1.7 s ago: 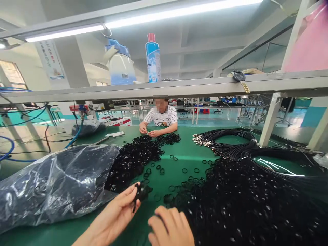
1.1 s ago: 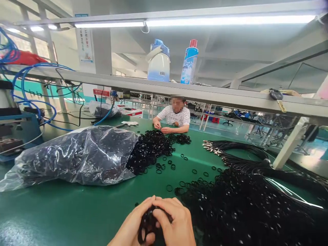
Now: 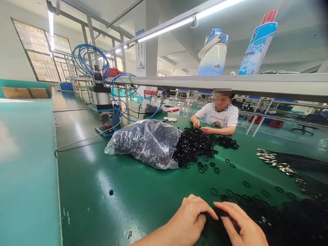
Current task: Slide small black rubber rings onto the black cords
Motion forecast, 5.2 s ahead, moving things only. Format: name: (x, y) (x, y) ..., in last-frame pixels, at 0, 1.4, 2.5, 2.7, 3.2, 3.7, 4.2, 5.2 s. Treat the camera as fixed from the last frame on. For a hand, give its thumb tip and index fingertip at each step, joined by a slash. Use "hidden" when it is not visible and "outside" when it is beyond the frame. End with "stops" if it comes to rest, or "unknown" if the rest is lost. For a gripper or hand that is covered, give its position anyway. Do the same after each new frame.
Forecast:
bunch of black rubber rings: (215, 214) (209, 205) (225, 216) (216, 209) (228, 213) (228, 212) (228, 210) (221, 200)
left hand: (204, 218)/(221, 221) (213, 203)/(223, 204) (233, 213)/(229, 218) (228, 207)/(224, 212) (238, 214)/(237, 218) (238, 215)/(234, 207) (240, 213)/(235, 204) (235, 207)/(228, 206)
right hand: (226, 218)/(216, 207) (235, 212)/(232, 206) (242, 215)/(240, 212) (253, 199)/(248, 196) (241, 210)/(236, 207) (241, 212)/(236, 206) (241, 208)/(236, 206) (249, 212)/(243, 208)

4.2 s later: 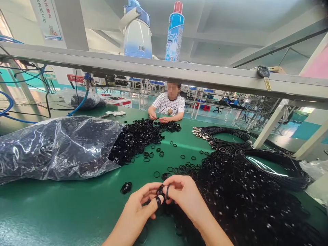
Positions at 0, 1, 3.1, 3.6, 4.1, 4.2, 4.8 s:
bunch of black rubber rings: (160, 193) (155, 188) (123, 227) (123, 227) (123, 227) (123, 227) hidden
left hand: (162, 194)/(164, 186) (159, 191)/(156, 192) unknown
right hand: (165, 189)/(162, 188) (171, 188)/(167, 187) (147, 212)/(138, 210) (166, 204)/(147, 204) (161, 203)/(153, 206) (160, 204)/(154, 207) (173, 199)/(161, 192)

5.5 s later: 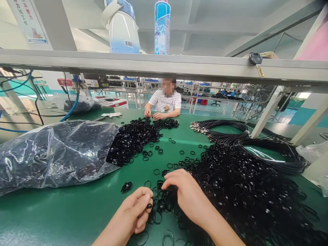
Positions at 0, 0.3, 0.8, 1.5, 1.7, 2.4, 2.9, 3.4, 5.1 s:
small tangled clump of black rubber rings: (127, 187) (127, 187) (138, 187) (143, 203) (147, 202) (146, 202) (144, 197) hidden hidden
left hand: (153, 191)/(152, 200) (152, 190)/(149, 192) (139, 188)/(140, 186) (150, 197)/(150, 189) (152, 196)/(154, 196) (150, 195)/(155, 193) (143, 193)/(147, 196) (145, 206)/(157, 203) (149, 157)/(148, 161)
right hand: (180, 185)/(163, 187) (161, 198)/(155, 201) (162, 194)/(154, 192) (169, 186)/(162, 187) (163, 192)/(157, 195) (168, 195)/(165, 197) (168, 191)/(165, 198) (168, 183)/(162, 183) unknown

